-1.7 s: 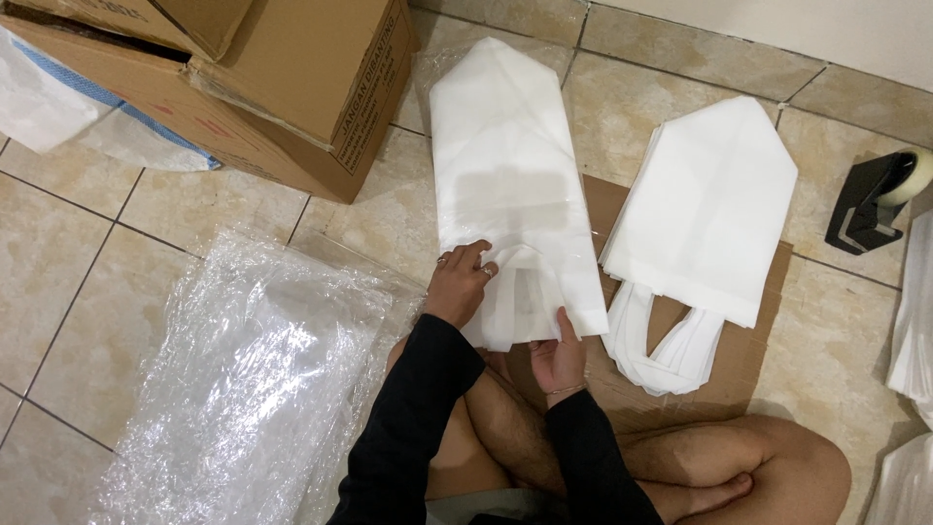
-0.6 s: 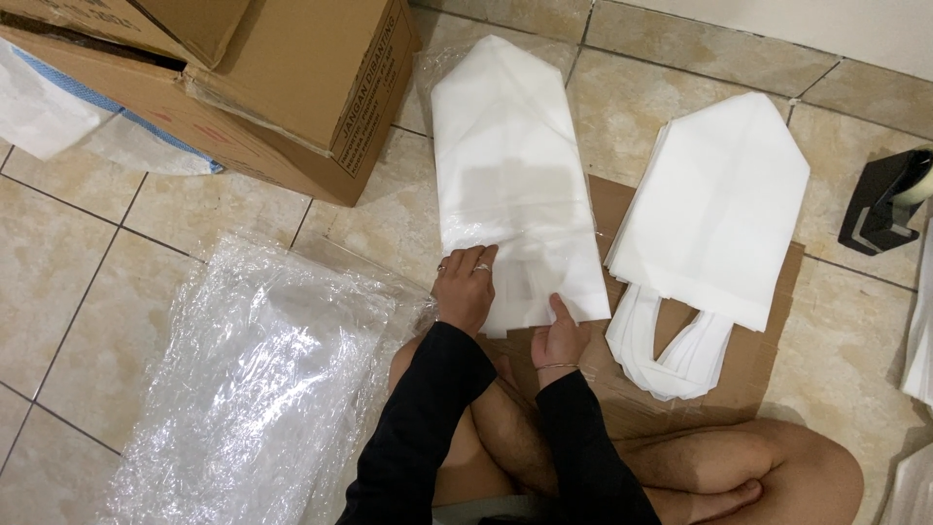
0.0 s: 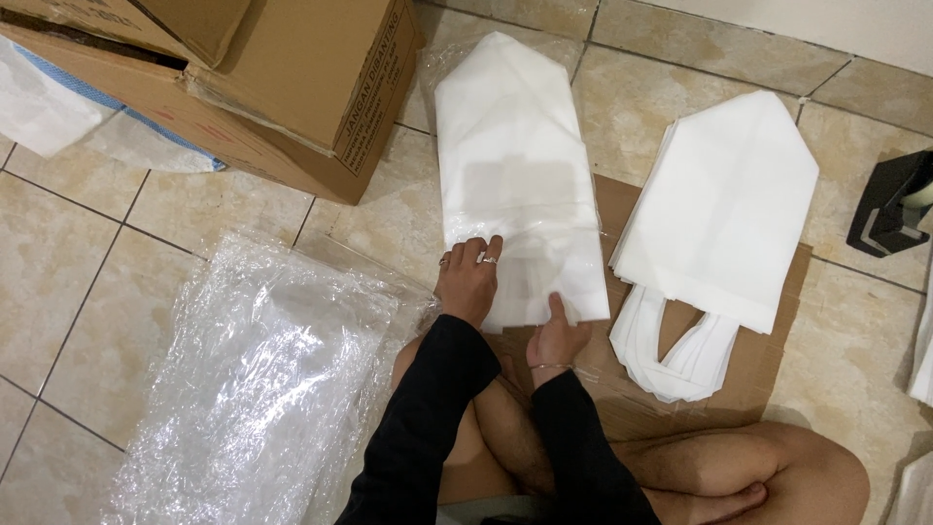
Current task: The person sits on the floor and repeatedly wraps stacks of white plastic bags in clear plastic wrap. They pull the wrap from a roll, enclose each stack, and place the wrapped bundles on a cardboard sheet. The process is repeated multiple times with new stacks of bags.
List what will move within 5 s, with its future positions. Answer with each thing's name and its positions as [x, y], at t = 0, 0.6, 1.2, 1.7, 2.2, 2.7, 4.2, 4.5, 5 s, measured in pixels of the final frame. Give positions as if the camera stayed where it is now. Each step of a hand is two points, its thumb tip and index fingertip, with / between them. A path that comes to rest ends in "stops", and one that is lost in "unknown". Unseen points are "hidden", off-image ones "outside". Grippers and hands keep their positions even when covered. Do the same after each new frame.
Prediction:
white fabric tote bag: [522, 209] [519, 204] [519, 199] [517, 164] [511, 154] [510, 147] [512, 154] stops
left hand: [489, 261]/[495, 241] [497, 257]/[498, 245] [501, 245]/[505, 241] [527, 271]/[519, 261] [532, 276]/[523, 282] [535, 278]/[525, 282] [654, 306]/[645, 279] [675, 281]/[640, 248] [647, 270]/[627, 249]
right hand: [552, 292]/[570, 292] [548, 289]/[564, 287] [550, 284]/[549, 281] [549, 241]/[548, 247] [538, 237]/[537, 246] [526, 228]/[529, 235] [757, 323]/[761, 313] [770, 314]/[787, 311] [755, 315]/[767, 309]

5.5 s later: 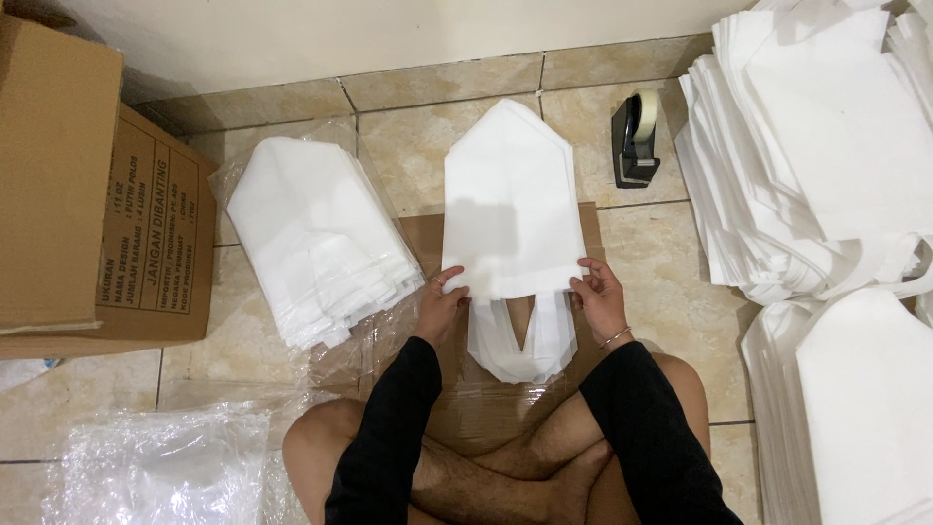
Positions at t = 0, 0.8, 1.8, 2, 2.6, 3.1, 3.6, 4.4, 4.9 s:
white fabric tote bag: [512, 204] [507, 198] [576, 231] [534, 238] [519, 239] [523, 281] [492, 433] [383, 384] [372, 367]
clear plastic sleeve: [325, 249] [325, 249] [325, 249] [325, 249] [325, 249] [325, 249] [321, 238] [310, 231] [309, 233]
left hand: [467, 289]/[463, 268] [489, 305]/[466, 261] [519, 313]/[487, 290] [527, 319]/[503, 298] [503, 320]/[477, 302] [454, 344]/[444, 331] [312, 358]/[322, 327] [309, 350]/[329, 321] [316, 355]/[334, 328]
right hand: [573, 280]/[578, 263] [542, 296]/[549, 266] [558, 299]/[563, 288] [519, 321]/[524, 314] [561, 320]/[564, 316] [574, 342]/[588, 337] [591, 509]/[578, 486] [458, 435]/[467, 408] [437, 414]/[447, 387]

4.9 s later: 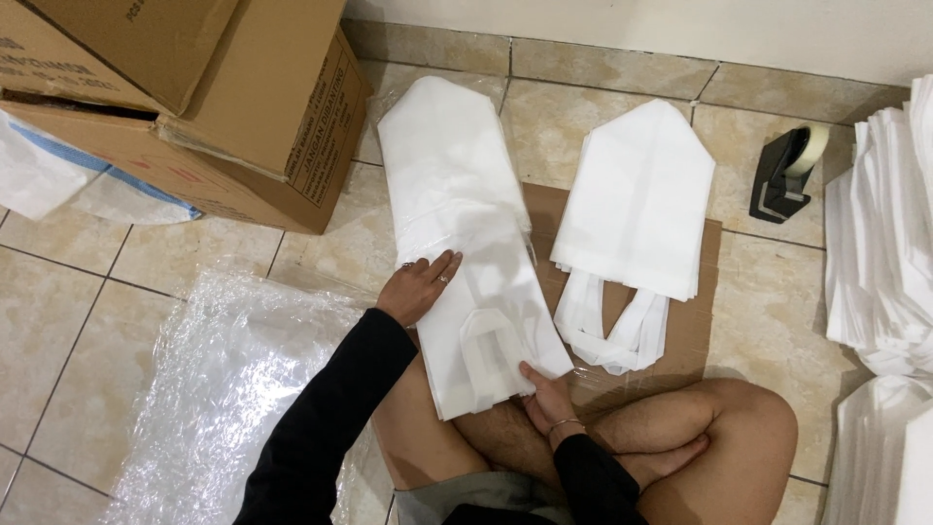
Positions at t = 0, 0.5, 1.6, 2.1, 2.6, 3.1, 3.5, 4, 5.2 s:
white fabric tote bag: [481, 299] [484, 300] [467, 263] [460, 203] [457, 203] [463, 210] [468, 227] [471, 230] [463, 212]
left hand: [430, 274]/[458, 254] [410, 285]/[420, 254] [402, 301]/[407, 287] [411, 286]/[418, 268] [432, 242]/[434, 233] [495, 310]/[492, 272] [472, 296]/[470, 284] [431, 271]/[437, 262] [451, 268]/[452, 248]
right hand: [523, 363]/[532, 345] [532, 363]/[537, 349] [499, 321]/[509, 317] [487, 270]/[498, 271] [489, 263]/[508, 260] [500, 272]/[518, 264] [513, 299]/[525, 289] [517, 304]/[528, 291] [496, 285]/[516, 279]

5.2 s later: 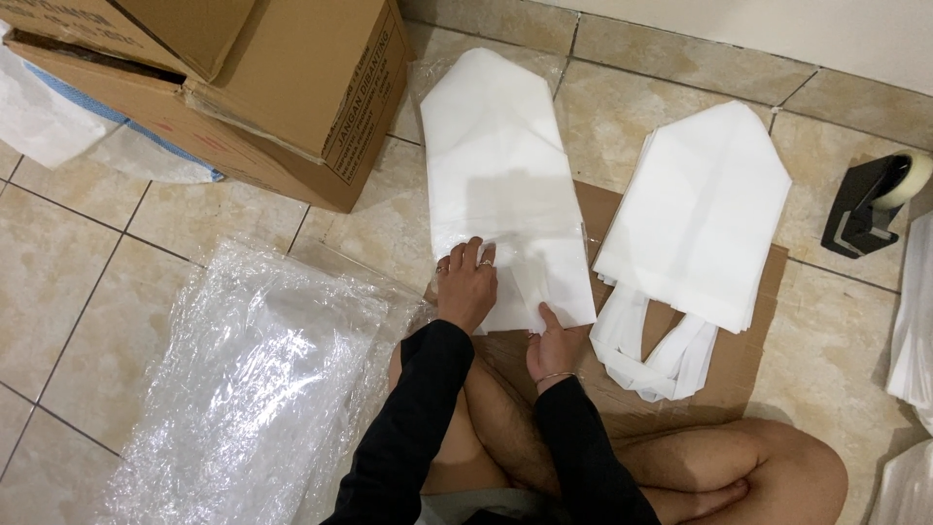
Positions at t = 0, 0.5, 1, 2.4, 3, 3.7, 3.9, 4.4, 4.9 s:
white fabric tote bag: [507, 211] [502, 177] [499, 164] stops
white fabric tote bag: [698, 219] [698, 219] [698, 219] [698, 219] [705, 211] [700, 210] [705, 211] [816, 216] [722, 255]
left hand: [487, 272]/[491, 250] [487, 266]/[497, 255] [495, 269]/[499, 264] [527, 289]/[529, 286] [637, 282]/[611, 256] [623, 278]/[617, 270] [630, 285]/[622, 274] [672, 294]/[653, 271] [652, 311]/[648, 300]
right hand: [538, 300]/[560, 294] [524, 257]/[536, 252] [522, 256]/[520, 262] [600, 300]/[599, 293] [732, 318]/[749, 314] [737, 313]/[747, 315] [751, 312]/[753, 312] [897, 286]/[896, 276] [653, 336]/[649, 328]

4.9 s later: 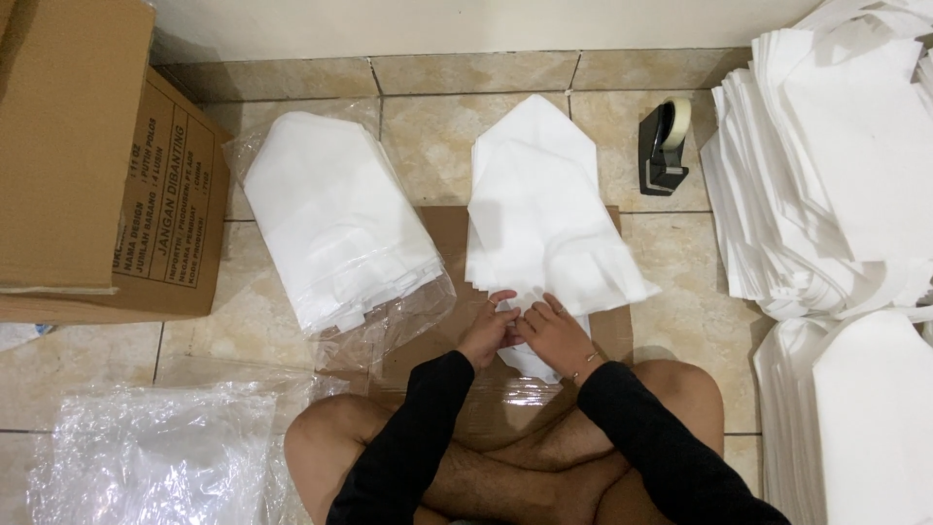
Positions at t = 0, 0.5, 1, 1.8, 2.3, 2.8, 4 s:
white fabric tote bag: [561, 233] [536, 230] [538, 235] [548, 241] [555, 315] [476, 440] [422, 385]
clear plastic sleeve: [343, 232] [343, 232] [343, 232] [343, 232] [343, 232] [338, 218] [335, 213]
left hand: [518, 306]/[515, 296] [491, 299]/[490, 282] [514, 314]/[496, 282] [524, 317]/[479, 275] [413, 364]/[426, 341] [352, 335]/[357, 305] [327, 333]/[354, 307]
right hand: [529, 327]/[522, 322] [605, 290]/[626, 285] [580, 304]/[596, 298] [580, 318]/[584, 300] [608, 407]/[607, 392] [560, 507]/[562, 506] [489, 435]/[492, 424]

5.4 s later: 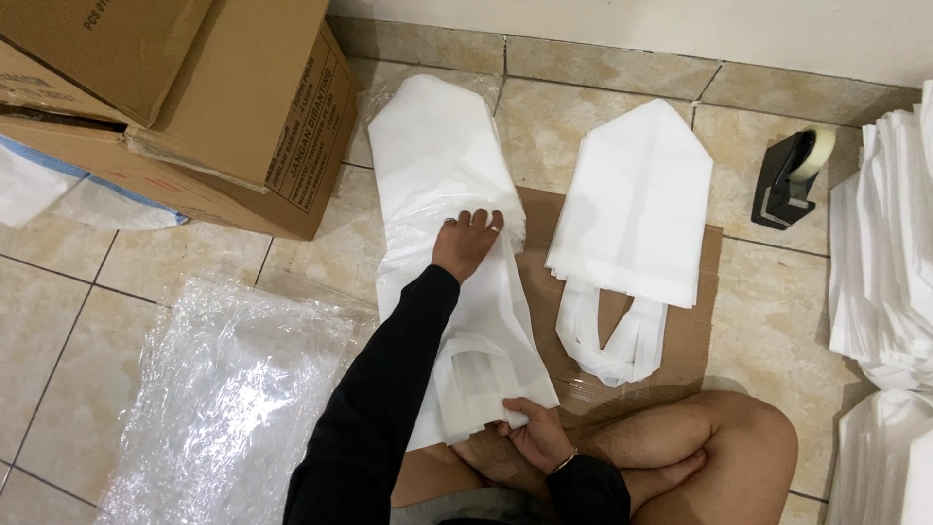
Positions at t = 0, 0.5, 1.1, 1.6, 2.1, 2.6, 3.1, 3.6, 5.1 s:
white fabric tote bag: [466, 324] [469, 307] [469, 310] [468, 300] [470, 297] [461, 287] [461, 276] [455, 256] [455, 257]
left hand: [478, 230]/[492, 213] [477, 239]/[490, 232] [432, 269]/[443, 259] [435, 256]/[445, 254] [411, 269]/[424, 249] [384, 262]/[380, 251] [389, 279]/[381, 267] [394, 286]/[389, 273] [390, 272]/[390, 289]
right hand: [505, 402]/[508, 383] [512, 374]/[521, 352] [513, 385]/[524, 366] [510, 382]/[520, 359] [515, 381]/[530, 357] [504, 370]/[514, 353] [504, 343]/[517, 335] [487, 309]/[500, 309] [479, 334]/[480, 325]

